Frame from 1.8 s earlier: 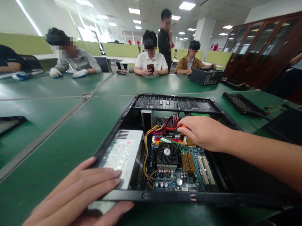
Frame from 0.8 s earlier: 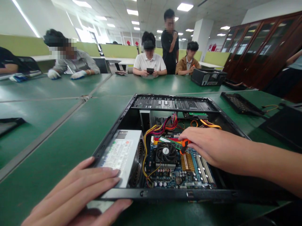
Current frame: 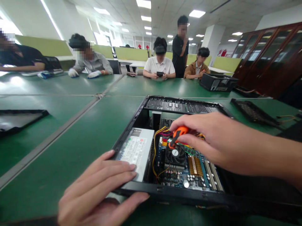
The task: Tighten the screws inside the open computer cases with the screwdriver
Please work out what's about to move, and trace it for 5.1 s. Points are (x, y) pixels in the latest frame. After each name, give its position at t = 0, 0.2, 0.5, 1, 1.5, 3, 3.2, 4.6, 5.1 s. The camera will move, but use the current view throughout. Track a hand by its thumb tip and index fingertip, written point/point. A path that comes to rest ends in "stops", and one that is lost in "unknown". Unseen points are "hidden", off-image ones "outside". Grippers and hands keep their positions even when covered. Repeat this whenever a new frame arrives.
orange-handled screwdriver: (176, 137) (167, 145) (166, 145) (162, 144) (167, 130) hidden outside hidden (212, 157)
black computer case with silver power supply: (180, 153) (180, 153) (180, 153) (180, 153) (180, 153) (180, 153) (184, 150) (68, 145) outside
left hand: (141, 191)/(136, 182) (141, 190)/(136, 181) (142, 192)/(135, 182) (143, 192)/(136, 181) (144, 192)/(135, 183) (169, 172)/(157, 167) (206, 161)/(178, 148) (140, 146)/(117, 141) (86, 144)/(63, 138)
right hand: (182, 138)/(173, 135) (168, 146)/(161, 145) (168, 146)/(163, 146) (156, 146)/(164, 145) (167, 132)/(162, 130) unknown

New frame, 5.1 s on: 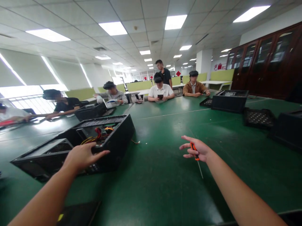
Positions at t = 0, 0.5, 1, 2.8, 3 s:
orange-handled screwdriver: (196, 155) (187, 155) (163, 158) (267, 220) (180, 190)
black computer case with silver power supply: (80, 148) (81, 142) (57, 154) stops
black computer case with black-labelled power supply: (289, 131) (289, 131) hidden (208, 151) (198, 148)
left hand: (111, 150)/(99, 149) (109, 142)/(102, 129) (166, 156)/(168, 157) (176, 134)/(178, 135) (164, 133)/(164, 139)
right hand: (184, 136)/(181, 138) (184, 146)/(183, 141) (169, 155)/(168, 162) (223, 215)/(227, 178) (172, 181)/(177, 159)

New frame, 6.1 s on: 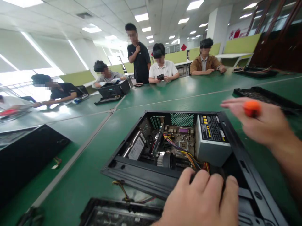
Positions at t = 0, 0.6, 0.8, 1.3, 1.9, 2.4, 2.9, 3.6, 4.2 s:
orange-handled screwdriver: (252, 109) (255, 131) (257, 140) (260, 164) (265, 166) (270, 162) (268, 161) (251, 141) (251, 143)
black computer case with black-labelled power supply: (182, 160) (169, 165) (166, 166) stops
round CPU cooler fan with logo: (165, 161) (165, 161) (161, 153) (154, 139) (179, 152) (183, 145) (179, 154) (179, 154) (180, 159)
left hand: (233, 207)/(229, 181) (142, 154)/(149, 147) (156, 162)/(159, 133) (152, 148)/(158, 131) (189, 169)/(179, 143) (200, 131)/(183, 134) (193, 168)/(178, 145) (182, 171)/(183, 148) (184, 178)/(184, 151)

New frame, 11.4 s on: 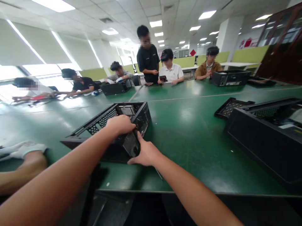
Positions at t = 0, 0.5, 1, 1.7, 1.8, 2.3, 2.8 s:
orange-handled screwdriver: (158, 172) (217, 176) outside (262, 181) (263, 170) (240, 158) (240, 158)
black computer case with black-labelled power supply: (113, 132) (99, 130) (106, 120) stops
black computer case with perforated panel: (269, 138) (269, 138) (214, 126) (182, 141) (179, 141) stops
left hand: (138, 127)/(130, 127) (130, 113)/(120, 107) (222, 156)/(219, 140) (145, 142)/(152, 135) (159, 135)/(162, 130) (203, 132)/(199, 120) (193, 135)/(197, 122)

